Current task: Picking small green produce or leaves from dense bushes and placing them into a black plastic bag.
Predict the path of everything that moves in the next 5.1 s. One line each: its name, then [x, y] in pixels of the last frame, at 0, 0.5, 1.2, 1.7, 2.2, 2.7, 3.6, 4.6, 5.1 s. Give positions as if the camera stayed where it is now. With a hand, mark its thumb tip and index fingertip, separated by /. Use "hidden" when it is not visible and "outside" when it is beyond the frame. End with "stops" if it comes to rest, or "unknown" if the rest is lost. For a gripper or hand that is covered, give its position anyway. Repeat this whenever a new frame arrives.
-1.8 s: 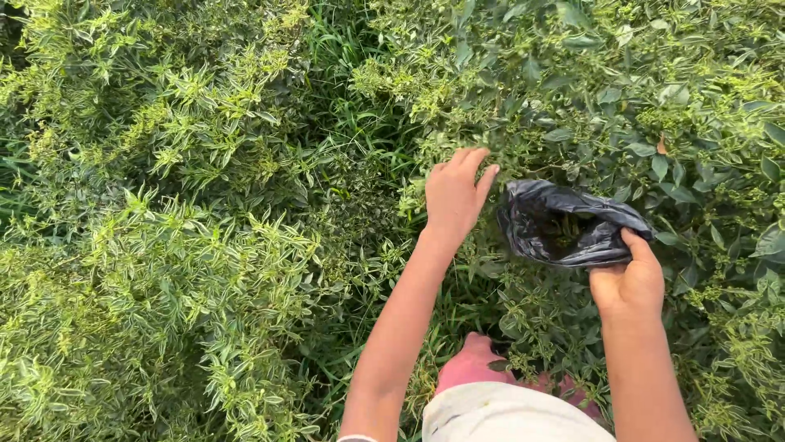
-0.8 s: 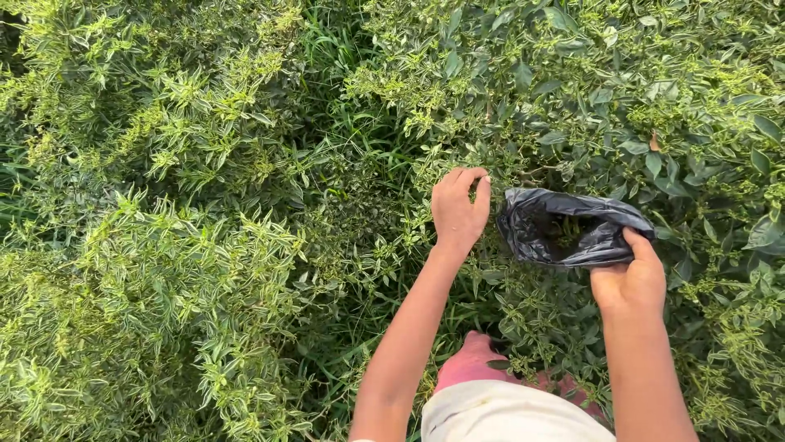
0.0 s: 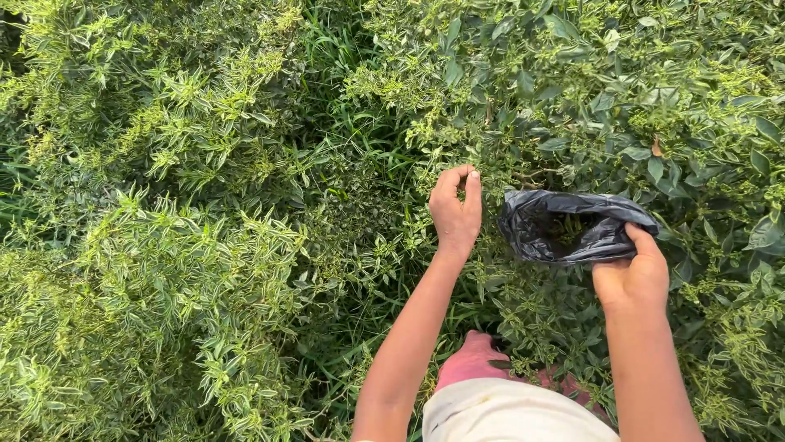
black plastic bag: [575, 227] [584, 221] [586, 226] [582, 221] [590, 222] [592, 222] [589, 216] [588, 217] [577, 228]
left hand: [472, 173]/[470, 172] [558, 222]/[556, 217] [561, 223]/[552, 218] [459, 185]/[453, 167] [449, 193]/[440, 175] [440, 190]/[440, 181] [507, 264]/[510, 251] [566, 227]/[576, 211] [423, 206]/[415, 182]
right hand: [632, 226]/[633, 215] [632, 227]/[632, 217] [636, 231]/[636, 221] [640, 227]/[641, 215] [648, 228]/[649, 215] [651, 227]/[652, 215] [648, 223]/[649, 211] [637, 225]/[637, 217] [632, 232]/[632, 222]

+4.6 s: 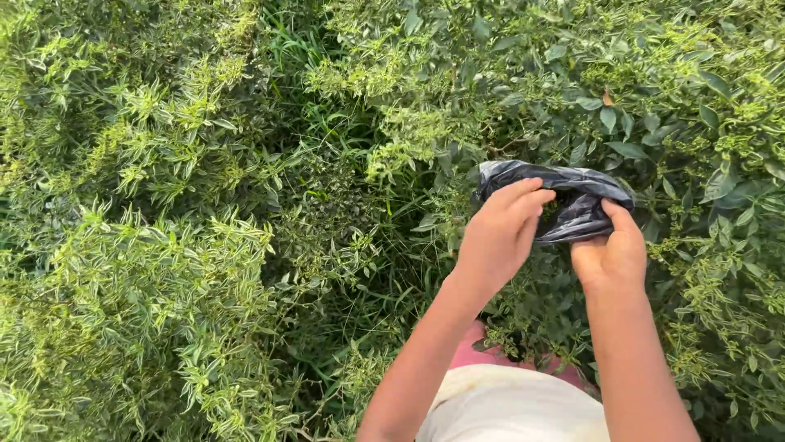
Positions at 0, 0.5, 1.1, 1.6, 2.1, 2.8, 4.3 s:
black plastic bag: [562, 200] [552, 212] [548, 213] [543, 206] [541, 208] [554, 211] [553, 208]
left hand: [532, 211]/[538, 195] [397, 206]/[387, 184] [409, 239]/[411, 229] [523, 244]/[525, 229] [402, 210]/[397, 202] [390, 235]/[390, 235] [444, 246]/[425, 223]

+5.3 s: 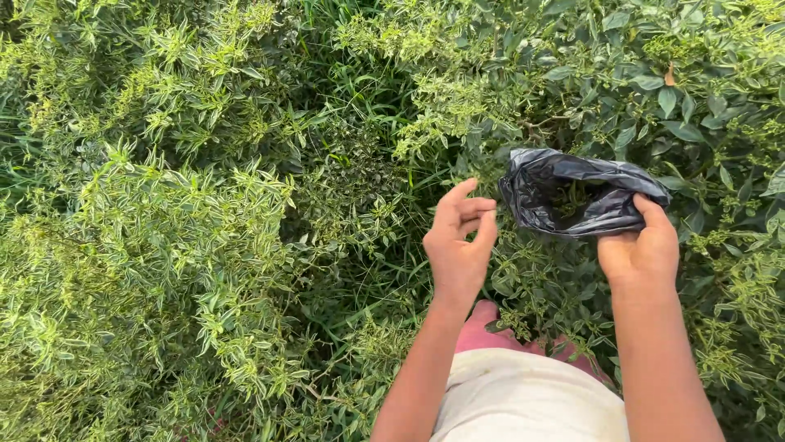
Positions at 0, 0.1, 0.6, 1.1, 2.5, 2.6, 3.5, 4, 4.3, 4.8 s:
black plastic bag: [581, 193] [584, 192] [579, 194] [579, 194] [577, 198] [579, 196] [620, 173] [599, 146] [606, 148] [611, 166]
left hand: [490, 212]/[470, 180] [536, 210]/[522, 173] [478, 214]/[468, 189] [471, 215]/[461, 197] [478, 220]/[473, 218] [515, 211]/[505, 211] [462, 161]/[458, 152] [480, 133]/[479, 120] [579, 154]/[582, 129] [439, 54]/[418, 34]
right hand: [642, 197]/[643, 187] [640, 197]/[640, 187] [636, 199]/[636, 189] [633, 201]/[636, 192] [634, 202]/[637, 191] [635, 202]/[636, 191] [692, 189]/[682, 172] [668, 149]/[662, 135] [671, 155]/[660, 141] [677, 176]/[672, 161]

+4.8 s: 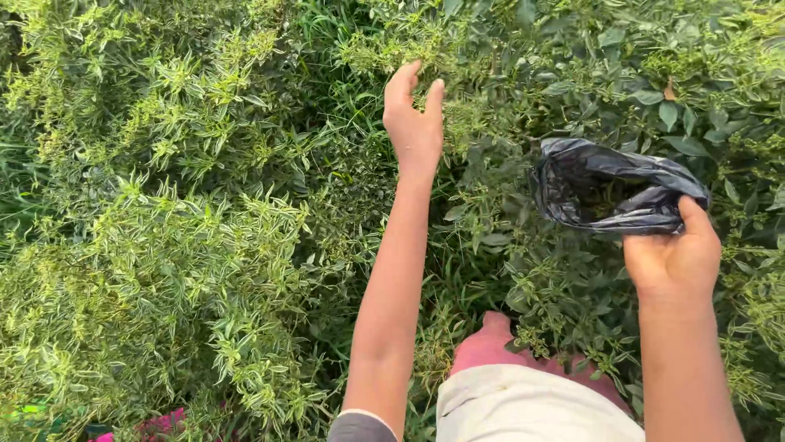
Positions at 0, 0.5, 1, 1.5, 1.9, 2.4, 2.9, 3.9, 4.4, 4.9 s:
black plastic bag: [617, 188] [614, 190] [613, 194] [609, 200] [615, 202] [609, 200] [608, 201] [607, 201] [612, 207] [602, 204]
left hand: [438, 82]/[416, 63] [435, 98]/[416, 104] [434, 140]/[421, 129] [434, 154]/[428, 144] [431, 163]/[426, 161] [415, 163]/[415, 159] [417, 163]/[415, 160] [567, 203]/[565, 186] [424, 83]/[415, 60] [432, 115]/[428, 95]
right hand: [685, 199]/[680, 183] [684, 203]/[680, 188] [682, 206]/[678, 187] [681, 212]/[679, 197] [686, 214]/[684, 196] [680, 211]/[675, 192] [677, 211]/[675, 197] [670, 212]/[664, 196] [679, 214]/[678, 200] [669, 209]/[669, 197]

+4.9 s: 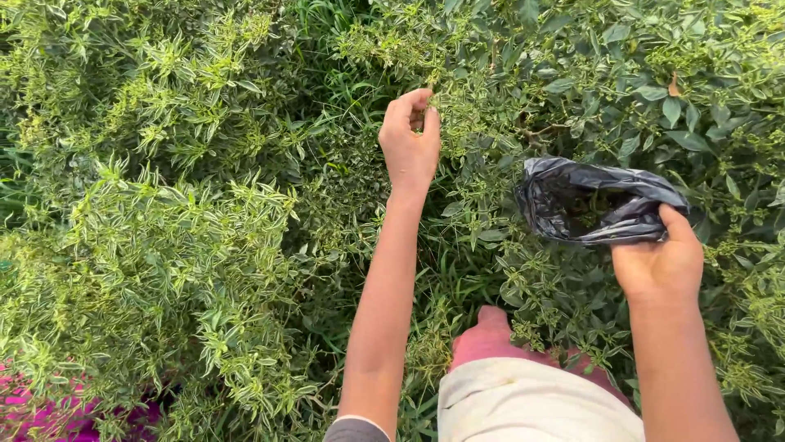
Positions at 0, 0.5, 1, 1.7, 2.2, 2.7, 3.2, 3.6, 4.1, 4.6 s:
black plastic bag: [599, 201] [599, 200] [594, 201] [593, 199] [587, 197] [635, 222] [644, 232] [610, 216] [611, 204] [620, 209]
left hand: [430, 110]/[426, 91] [428, 124]/[423, 119] [415, 130]/[409, 125] [407, 144]/[413, 156] [581, 207]/[571, 190] [598, 118]/[581, 98] [584, 124]/[575, 121] [558, 145]/[557, 137] [551, 213]/[560, 184] [537, 202]/[538, 209]
right hand: [665, 207]/[665, 195] [664, 205]/[663, 193] [658, 206]/[657, 194] [657, 203]/[655, 190] [646, 203]/[642, 191] [703, 236]/[703, 223] [710, 247]/[708, 235] [668, 222]/[666, 210] [668, 217]/[661, 197] [698, 221]/[685, 194]

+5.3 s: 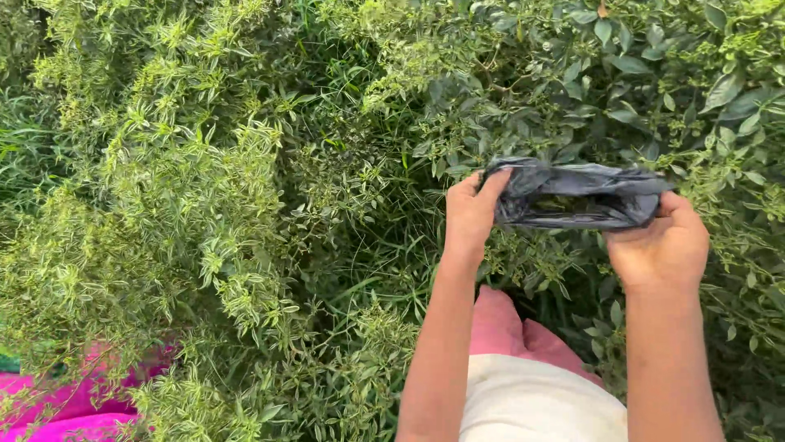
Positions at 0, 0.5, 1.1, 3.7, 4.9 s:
black plastic bag: [577, 194] [590, 204] [557, 157] [616, 26] [631, 48]
left hand: [505, 173]/[511, 174] [489, 176]/[505, 174] [459, 145]/[472, 136] [562, 41]/[563, 16] [595, 70]/[581, 45]
right hand: [665, 192]/[645, 169] [710, 195]/[712, 170] [674, 153]/[675, 134] [754, 97]/[768, 81] outside/[784, 96]

